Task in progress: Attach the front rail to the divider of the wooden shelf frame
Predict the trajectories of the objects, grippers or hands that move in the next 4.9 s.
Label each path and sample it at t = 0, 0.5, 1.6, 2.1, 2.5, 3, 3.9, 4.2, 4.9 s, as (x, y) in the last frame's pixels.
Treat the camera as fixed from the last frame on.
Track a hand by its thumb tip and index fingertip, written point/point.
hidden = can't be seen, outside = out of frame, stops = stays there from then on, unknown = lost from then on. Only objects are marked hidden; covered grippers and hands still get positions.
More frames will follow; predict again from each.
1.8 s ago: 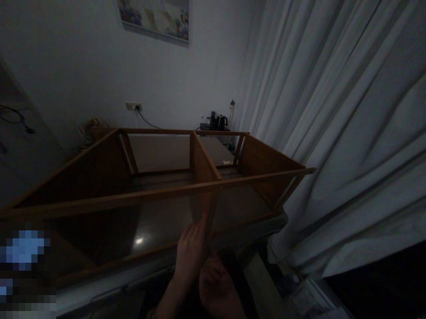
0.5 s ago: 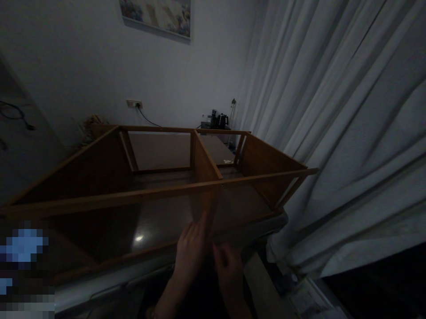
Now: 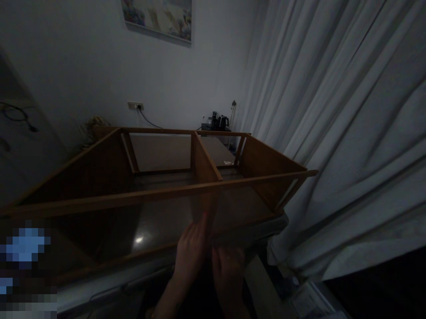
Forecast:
left hand: (208, 233)/(208, 219) (209, 232)/(208, 219) (215, 227)/(210, 214) stops

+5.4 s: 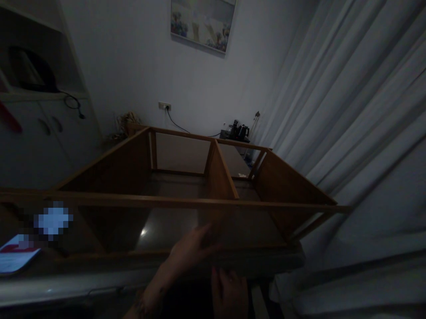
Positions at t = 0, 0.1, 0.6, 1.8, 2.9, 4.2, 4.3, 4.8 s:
right hand: (218, 273)/(213, 274) (219, 275)/(210, 276) (213, 272)/(206, 291) (215, 274)/(206, 283) (219, 281)/(218, 300) (211, 272)/(210, 276) (214, 273)/(212, 275) (218, 270)/(211, 281)

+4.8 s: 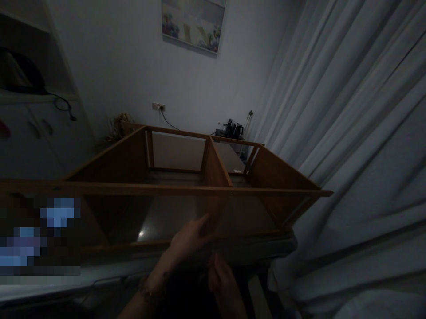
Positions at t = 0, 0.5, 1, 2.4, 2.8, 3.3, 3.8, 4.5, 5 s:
right hand: (217, 255)/(210, 266) (214, 262)/(209, 267) (213, 262)/(207, 266) (214, 257)/(203, 277) (213, 262)/(212, 275) (212, 263)/(213, 271) (217, 259)/(211, 272) (218, 259)/(214, 255) (214, 260)/(208, 249)

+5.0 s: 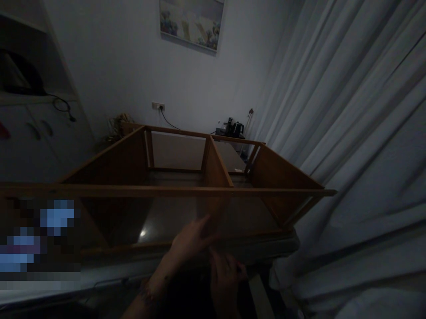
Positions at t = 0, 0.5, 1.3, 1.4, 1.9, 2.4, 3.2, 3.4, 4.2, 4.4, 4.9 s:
right hand: (216, 261)/(210, 250) (212, 261)/(205, 251) (217, 267)/(207, 261) (216, 268)/(207, 261) (213, 269)/(207, 260) (216, 264)/(210, 255) (221, 257)/(222, 248) (217, 263)/(222, 251) (215, 260)/(214, 269) (216, 260)/(209, 271) (219, 258)/(207, 265)

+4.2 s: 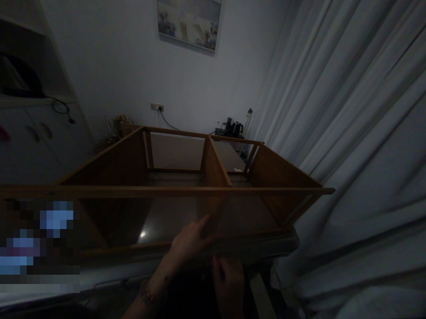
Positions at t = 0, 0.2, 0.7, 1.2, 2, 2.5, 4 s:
right hand: (215, 259)/(214, 269) (215, 259)/(209, 270) (218, 258)/(207, 264) (214, 268)/(202, 269) (220, 261)/(212, 274) (215, 259)/(211, 263) (212, 268)/(204, 260)

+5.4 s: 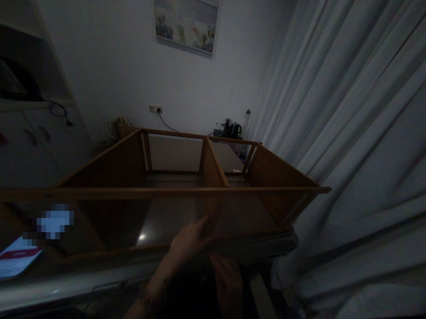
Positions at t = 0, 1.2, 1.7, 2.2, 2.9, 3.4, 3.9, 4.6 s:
right hand: (218, 270)/(210, 257) (217, 262)/(209, 256) (220, 265)/(211, 256) (219, 260)/(210, 250) (213, 262)/(205, 255) (212, 261)/(214, 254) (216, 262)/(219, 256) (218, 258)/(211, 270)

